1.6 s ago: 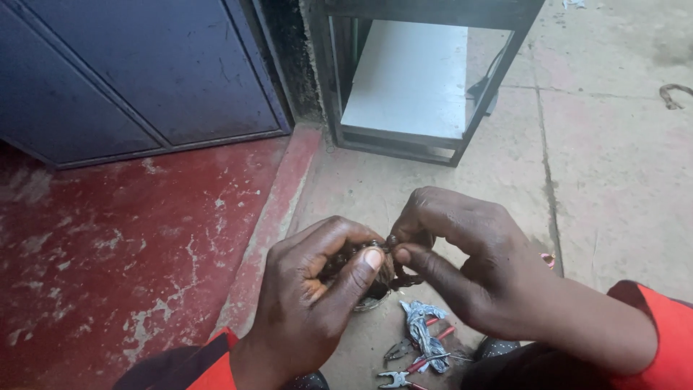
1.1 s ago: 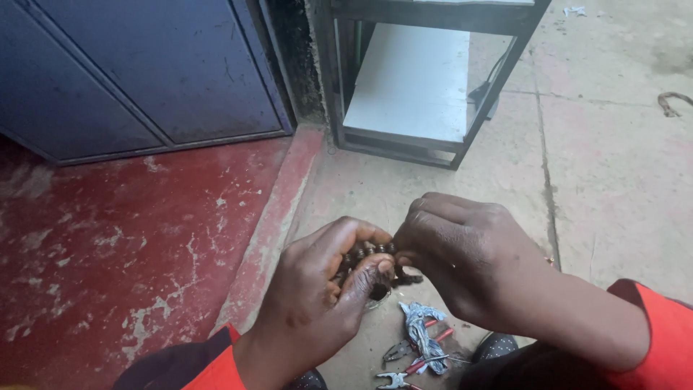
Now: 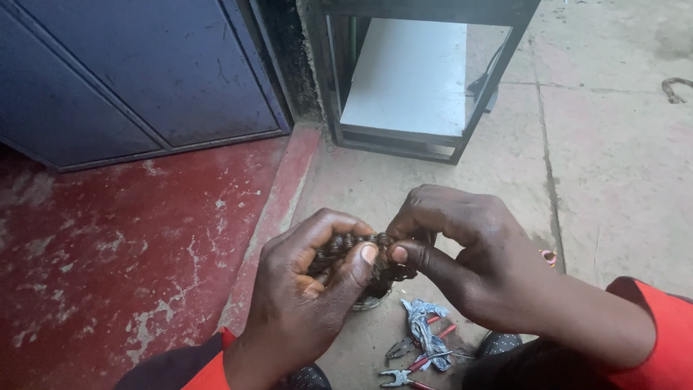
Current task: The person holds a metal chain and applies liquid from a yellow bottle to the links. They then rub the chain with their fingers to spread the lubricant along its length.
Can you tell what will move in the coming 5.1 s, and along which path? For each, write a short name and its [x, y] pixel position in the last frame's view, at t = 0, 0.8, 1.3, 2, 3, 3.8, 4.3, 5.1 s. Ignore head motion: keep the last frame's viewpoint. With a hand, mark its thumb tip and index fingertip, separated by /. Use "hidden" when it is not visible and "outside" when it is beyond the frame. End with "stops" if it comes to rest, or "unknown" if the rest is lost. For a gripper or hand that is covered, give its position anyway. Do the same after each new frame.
dark metal roller chain: [377, 241] [363, 239] [373, 241] [361, 243] [367, 231] [376, 230] [373, 247] [384, 214]
left hand: [368, 249]/[372, 247] [369, 247]/[367, 242] [374, 249]/[375, 247] [369, 248]/[369, 246] [343, 227]/[344, 228] [354, 236]/[365, 233] [347, 225]/[356, 223] [354, 233]/[366, 231]
right hand: [388, 246]/[393, 253] [378, 264]/[383, 268] [387, 251]/[386, 254] [378, 285]/[376, 267] [399, 255]/[396, 251] [426, 197]/[435, 189] [388, 243]/[390, 238] [445, 171]/[438, 151]

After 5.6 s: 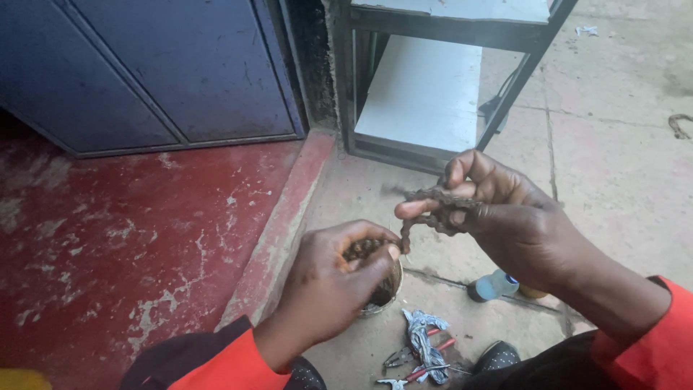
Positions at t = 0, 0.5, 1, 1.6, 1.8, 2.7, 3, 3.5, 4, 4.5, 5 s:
dark metal roller chain: [407, 227] [399, 257] [391, 258] [396, 238] [393, 238] [397, 239] [396, 242] [397, 240] [389, 244] [399, 248] [393, 246]
left hand: [392, 249]/[399, 248] [384, 238]/[391, 239] [383, 238]/[391, 236] [394, 247]/[401, 238] [392, 245]/[399, 238] [397, 249]/[397, 242] [404, 255]/[404, 243] [405, 251]/[409, 239] [403, 257]/[402, 253] stops
right hand: [453, 217]/[456, 192] [461, 251]/[406, 243] [403, 273]/[411, 279] [409, 239]/[411, 245] [406, 246]/[407, 246] [415, 244]/[413, 247] [416, 244]/[415, 248] [418, 254]/[418, 258] [411, 260]/[413, 261] [422, 248]/[420, 250] [414, 260]/[416, 261]

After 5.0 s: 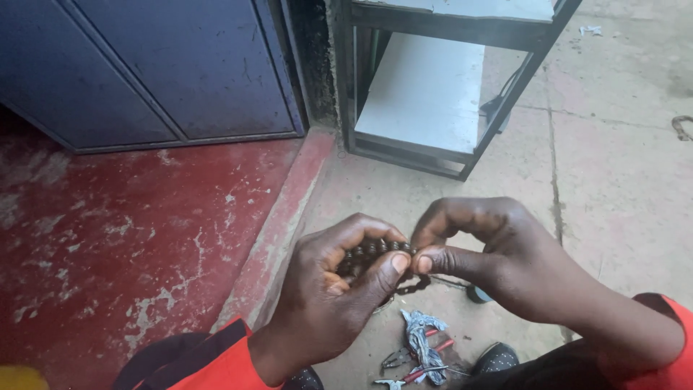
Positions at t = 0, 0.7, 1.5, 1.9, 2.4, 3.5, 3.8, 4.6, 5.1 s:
dark metal roller chain: [392, 247] [393, 245] [396, 236] [393, 242] [400, 272] [404, 248] [407, 247] [396, 236] [398, 236]
left hand: [403, 257]/[404, 253] [398, 252]/[398, 248] [385, 241]/[385, 243] [390, 250]/[396, 241] [412, 282]/[426, 273] [398, 252]/[408, 243] [381, 234]/[387, 231] [397, 247]/[397, 243] [404, 251]/[396, 250]
right hand: [412, 261]/[415, 262] [421, 247]/[419, 265] [414, 257]/[410, 255] [424, 268]/[407, 278] [414, 289]/[411, 276] [452, 226]/[463, 218] [512, 213]/[489, 192] [421, 235]/[415, 243] [419, 245]/[402, 238]

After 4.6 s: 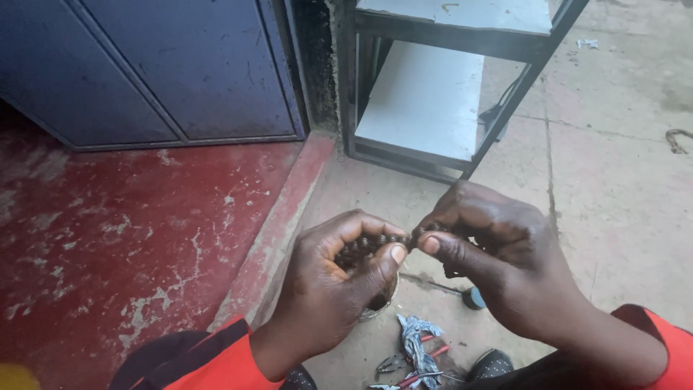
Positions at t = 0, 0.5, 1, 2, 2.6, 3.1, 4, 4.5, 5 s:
dark metal roller chain: [398, 238] [401, 238] [383, 240] [386, 235] [392, 238] [400, 239] [387, 234] [396, 249] [394, 243]
left hand: [400, 250]/[400, 245] [406, 253]/[398, 252] [399, 248]/[395, 241] [402, 245]/[397, 239] [402, 246]/[402, 241] [396, 245]/[403, 243] [387, 241]/[389, 239] [406, 258]/[404, 247] [400, 251]/[400, 249]
right hand: [423, 238]/[417, 246] [422, 247]/[404, 240] [420, 256]/[397, 242] [418, 249]/[403, 227] [420, 255]/[427, 259] [433, 244]/[428, 254] [414, 263]/[417, 260] [421, 252]/[423, 248] [407, 261]/[419, 258]

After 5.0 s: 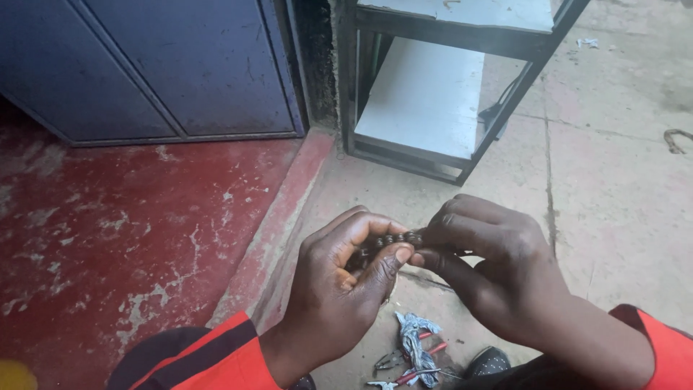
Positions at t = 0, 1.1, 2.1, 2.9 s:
right hand: [409, 257]/[421, 253] [422, 247]/[414, 239] [410, 257]/[412, 251] [427, 254]/[433, 241]

